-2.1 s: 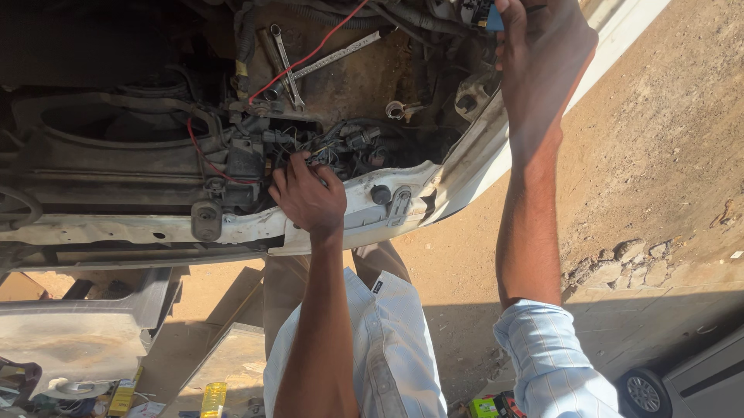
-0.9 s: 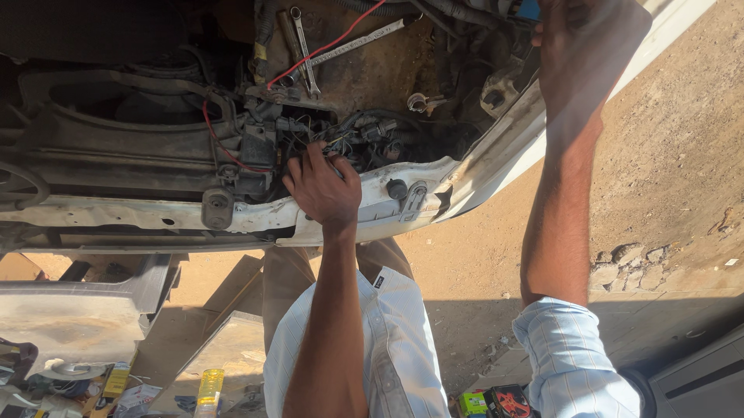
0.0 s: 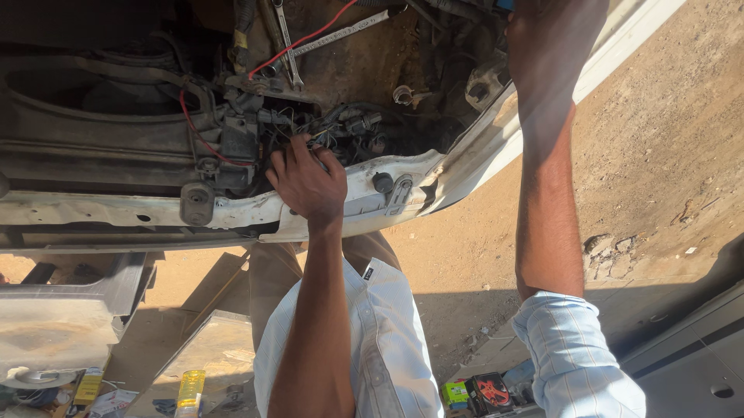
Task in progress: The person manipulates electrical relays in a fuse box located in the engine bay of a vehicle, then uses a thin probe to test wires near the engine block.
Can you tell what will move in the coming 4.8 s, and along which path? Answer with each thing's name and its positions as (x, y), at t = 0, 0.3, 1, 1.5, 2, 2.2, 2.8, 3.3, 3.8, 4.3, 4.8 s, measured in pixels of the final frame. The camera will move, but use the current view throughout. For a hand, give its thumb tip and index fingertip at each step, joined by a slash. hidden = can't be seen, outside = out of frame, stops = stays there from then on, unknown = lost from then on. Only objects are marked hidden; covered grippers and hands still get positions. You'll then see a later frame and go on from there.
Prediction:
blue relay: (505, 5) (504, 6) outside outside outside outside (546, 79) hidden hidden hidden hidden
right hand: outside/(526, 2) outside outside outside outside outside (584, 22)/(553, 41) outside outside outside outside

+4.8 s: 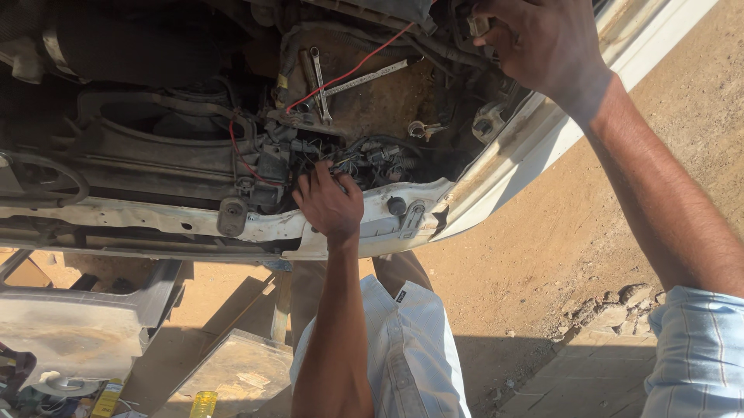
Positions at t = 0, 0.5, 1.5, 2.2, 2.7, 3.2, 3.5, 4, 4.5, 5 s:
blue relay: hidden hidden hidden (513, 110) (515, 108) (529, 63) (519, 63) (518, 61) (518, 59) (534, 69)

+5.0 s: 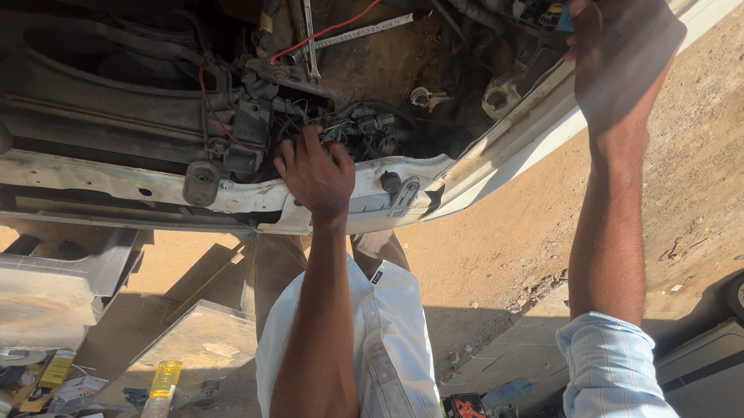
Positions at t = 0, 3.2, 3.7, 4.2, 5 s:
left hand: (328, 143)/(318, 129) (315, 138)/(307, 125) (314, 136)/(299, 123) (311, 140)/(299, 130) (311, 129)/(297, 132)

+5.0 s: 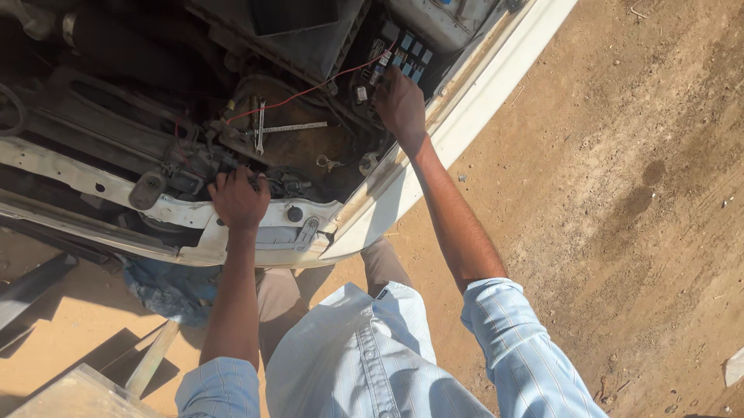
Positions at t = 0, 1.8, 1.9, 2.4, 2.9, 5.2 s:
right hand: (381, 90)/(388, 79) (432, 274)/(428, 268) (432, 279)/(428, 274) (432, 272)/(425, 267) (428, 269)/(422, 265) (434, 270)/(429, 266)

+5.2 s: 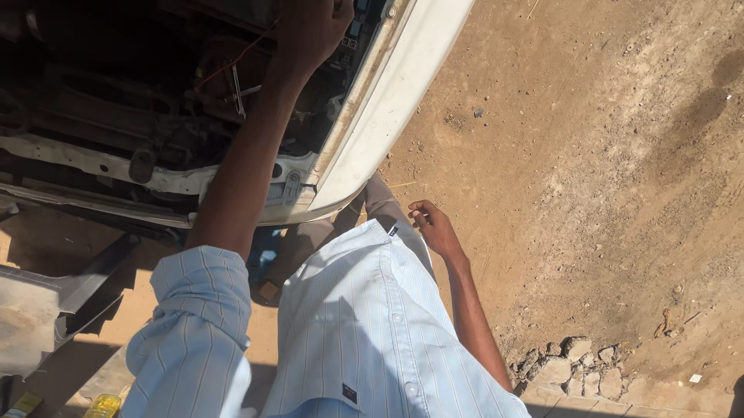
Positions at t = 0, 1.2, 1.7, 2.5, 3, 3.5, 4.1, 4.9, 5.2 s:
thin metal probe with green handle: hidden hidden hidden outside (285, 59) (288, 71) (324, 91) (358, 111) (348, 110)
left hand: outside (289, 119)/(282, 104) outside outside (290, 56)/(292, 51) (278, 95)/(279, 87) (334, 96)/(333, 98) (355, 119)/(360, 112) (348, 121)/(351, 110)
right hand: (416, 211)/(412, 207) (437, 19)/(454, 16) (435, 12)/(453, 7) (438, 10)/(449, 9) (437, 8)/(448, 8) (454, 9)/(470, 10) (475, 13)/outside (439, 43)/(452, 39) (437, 36)/(451, 30)

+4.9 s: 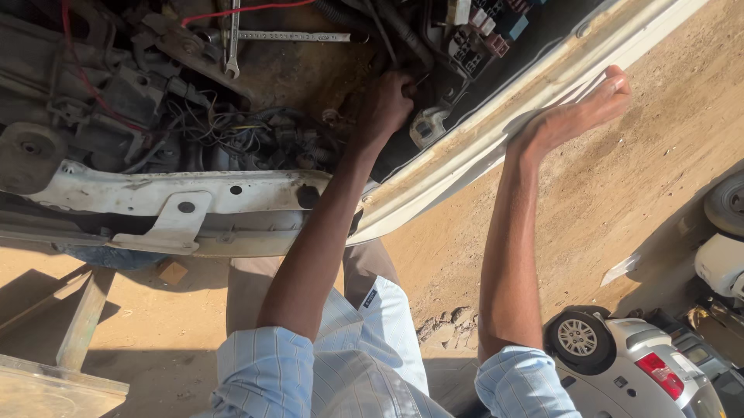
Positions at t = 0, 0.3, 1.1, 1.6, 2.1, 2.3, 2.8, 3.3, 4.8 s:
thin metal probe with green handle: (412, 85) (403, 82) hidden hidden hidden (396, 72) hidden hidden hidden
left hand: (405, 95)/(413, 87) (399, 97)/(407, 83) (400, 78)/(402, 78) (402, 75)/(404, 78) (391, 84)/(395, 78) (397, 78)/(400, 72) (352, 86)/(350, 82) (346, 106)/(341, 93) (360, 97)/(350, 78)
right hand: (614, 88)/(601, 73) (620, 81)/(611, 64) (613, 69)/(600, 60) (602, 86)/(616, 49) (602, 74)/(589, 69) (597, 83)/(578, 72) (610, 73)/(591, 65) (631, 46)/(605, 48) outside

